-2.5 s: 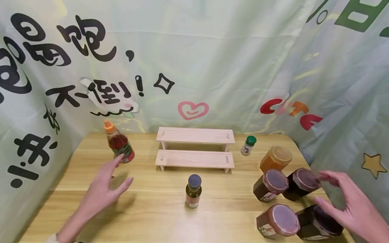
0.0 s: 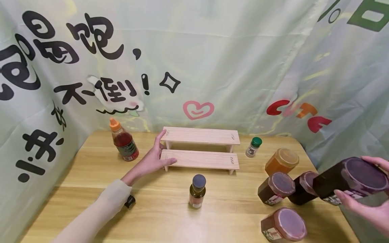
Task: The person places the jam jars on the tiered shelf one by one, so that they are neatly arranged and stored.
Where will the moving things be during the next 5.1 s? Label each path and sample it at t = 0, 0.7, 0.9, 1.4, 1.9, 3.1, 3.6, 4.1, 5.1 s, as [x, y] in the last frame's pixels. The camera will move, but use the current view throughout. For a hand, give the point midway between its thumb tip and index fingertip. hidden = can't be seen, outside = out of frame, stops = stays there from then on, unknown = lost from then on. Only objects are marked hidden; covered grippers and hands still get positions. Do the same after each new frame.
dark purple jam jar: [348, 182] [306, 146] [287, 142] [251, 130] [219, 123] [190, 124] stops
right hand: [353, 170] [311, 141] [292, 137] [254, 125] [220, 118] [193, 119] [192, 118] [192, 118] [242, 125]

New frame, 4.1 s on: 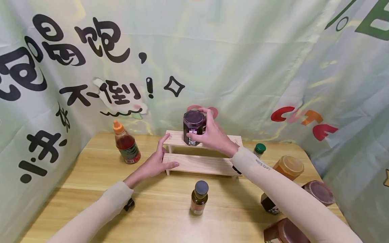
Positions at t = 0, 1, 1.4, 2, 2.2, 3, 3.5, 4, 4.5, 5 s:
red jam jar: [284, 233] [284, 233] [284, 233] [284, 233] [284, 233] [287, 235] [279, 224] [278, 196] [271, 167] [261, 144]
right hand: [196, 122] [247, 131] [275, 159] [295, 206] [298, 219] [290, 232] [282, 217] [283, 190] [279, 160] [268, 136]

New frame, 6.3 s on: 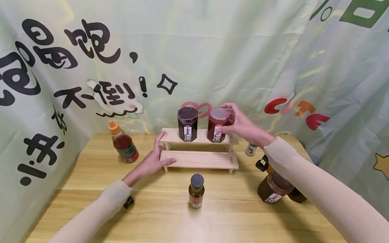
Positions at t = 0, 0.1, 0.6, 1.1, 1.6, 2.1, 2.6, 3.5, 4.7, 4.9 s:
brown jam jar: [275, 188] [275, 188] [275, 188] [275, 188] [275, 188] [275, 188] [275, 188] [276, 186] [263, 178] [253, 173]
right hand: [222, 119] [222, 119] [222, 119] [228, 115] [251, 119] [276, 136] [287, 165] [281, 182] [269, 174] [260, 169]

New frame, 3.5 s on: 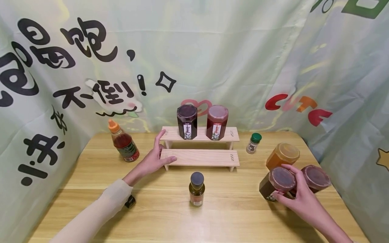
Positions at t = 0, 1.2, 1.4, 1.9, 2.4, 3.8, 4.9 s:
brown jam jar: [277, 184] [264, 176] [254, 171] [227, 160] [202, 156] [175, 147] [174, 148]
right hand: [282, 180] [270, 172] [261, 167] [232, 157] [207, 153] [183, 150] [203, 147]

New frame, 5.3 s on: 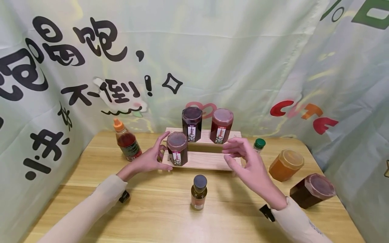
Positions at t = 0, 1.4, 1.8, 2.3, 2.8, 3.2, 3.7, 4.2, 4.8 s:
dark reddish-brown jam jar: [312, 191] [312, 191] [312, 191] [312, 191] [311, 191] [309, 191] [299, 186] [265, 176] [233, 166]
right hand: [230, 150] [318, 170] [330, 178] [321, 188] [318, 188] [317, 187] [308, 182] [271, 172] [238, 163]

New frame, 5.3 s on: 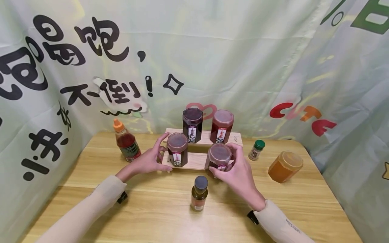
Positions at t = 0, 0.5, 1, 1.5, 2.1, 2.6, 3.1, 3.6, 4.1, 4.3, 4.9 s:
dark reddish-brown jam jar: [218, 160] [208, 155] [206, 154] stops
yellow-orange jam jar: [285, 167] [285, 167] [285, 167] [285, 167] [285, 167] [285, 167] [285, 167] [288, 167] [289, 167] [288, 168] [283, 175]
right hand: [222, 158] [212, 155] [212, 156] [217, 158] [242, 157] [284, 156] [304, 160] [297, 165] [292, 165] [293, 165] [289, 169]

